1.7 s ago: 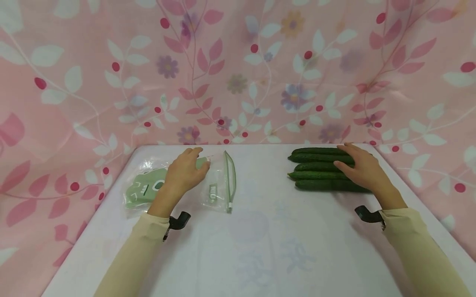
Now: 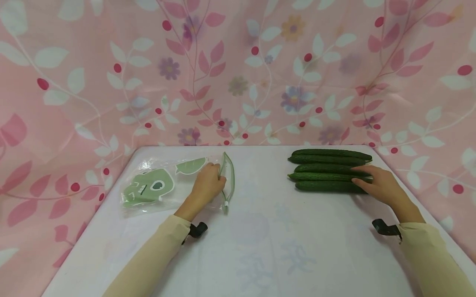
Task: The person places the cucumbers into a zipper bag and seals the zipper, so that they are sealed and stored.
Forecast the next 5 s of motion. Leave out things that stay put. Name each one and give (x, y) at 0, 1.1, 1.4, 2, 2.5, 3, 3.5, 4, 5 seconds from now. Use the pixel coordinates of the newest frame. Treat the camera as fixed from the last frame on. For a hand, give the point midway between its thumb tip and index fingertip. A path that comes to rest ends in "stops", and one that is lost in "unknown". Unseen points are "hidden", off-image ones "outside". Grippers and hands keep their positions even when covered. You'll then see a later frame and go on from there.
dark green cucumber: (338, 186) (339, 189) (339, 188) (340, 188) (335, 181) (325, 171) (308, 165) (289, 166) (275, 166)
left hand: (219, 178) (217, 174) (215, 169) (216, 169) (215, 167) (214, 167) (213, 167) (213, 171) (206, 177)
right hand: (352, 176) (357, 191) (357, 191) (358, 190) (355, 184) (345, 174) (328, 169) (309, 168) (294, 166)

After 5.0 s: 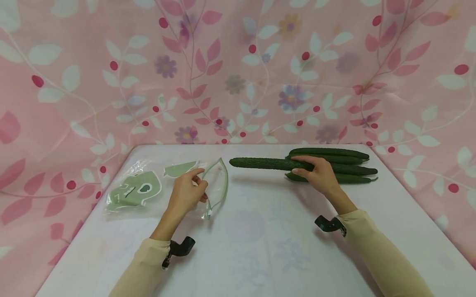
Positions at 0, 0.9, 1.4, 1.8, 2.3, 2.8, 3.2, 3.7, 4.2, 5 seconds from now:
clear zipper bag with green cartoon print: (167, 188) (168, 185) (169, 185) (170, 184) (171, 184) (174, 186) (176, 187) (178, 187) (181, 188) (184, 190)
dark green cucumber: (271, 164) (264, 164) (255, 168) (240, 168) (229, 169) (218, 170) (210, 171) (202, 171) (198, 172) (195, 174)
left hand: (203, 176) (205, 171) (206, 170) (208, 169) (209, 170) (212, 171) (216, 173) (219, 174) (222, 177) (227, 179)
right hand: (291, 165) (283, 164) (275, 169) (260, 171) (250, 170) (238, 170) (230, 170) (222, 171) (222, 176) (223, 179)

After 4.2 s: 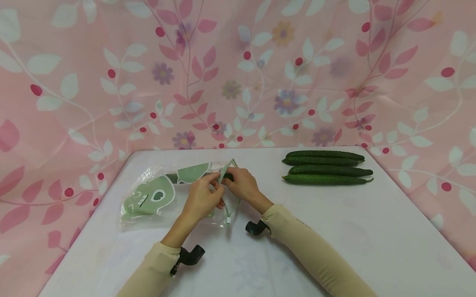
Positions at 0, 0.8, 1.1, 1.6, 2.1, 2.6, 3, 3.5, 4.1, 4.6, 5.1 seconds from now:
right hand: (220, 180) (221, 183) (219, 183) (216, 183) (218, 185) (226, 185) (235, 180) (260, 171) (304, 165) (330, 159) (343, 166)

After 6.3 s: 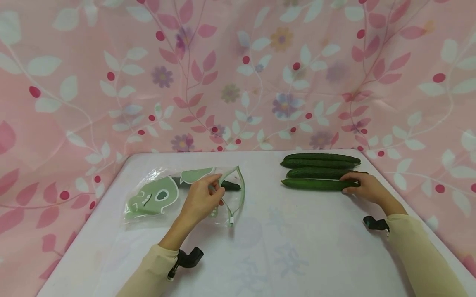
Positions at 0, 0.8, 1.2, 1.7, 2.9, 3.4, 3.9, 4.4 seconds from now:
dark green cucumber: (322, 185) (321, 178) (317, 176) (312, 174) (294, 179) (285, 181) (276, 181) (266, 184)
right hand: (341, 187) (340, 183) (337, 179) (333, 178) (316, 180) (307, 181) (299, 181) (289, 183)

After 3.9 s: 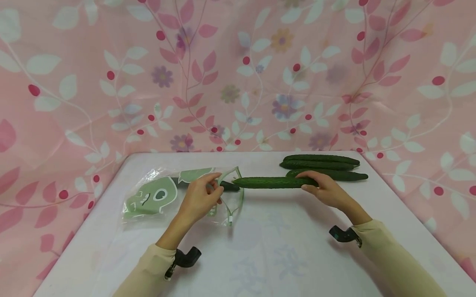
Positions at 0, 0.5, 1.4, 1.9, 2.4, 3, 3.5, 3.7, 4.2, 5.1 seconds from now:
dark green cucumber: (275, 182) (265, 185) (252, 186) (246, 188) (236, 190) (224, 189) (214, 189) (210, 189) (203, 188) (196, 189)
right hand: (298, 182) (288, 184) (275, 186) (269, 188) (259, 190) (246, 190) (237, 190) (233, 189) (224, 190) (215, 191)

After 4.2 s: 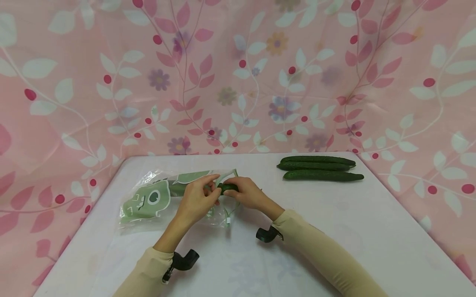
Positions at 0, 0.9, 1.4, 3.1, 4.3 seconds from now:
right hand: (221, 191) (212, 193) (211, 193) (213, 188) (219, 192)

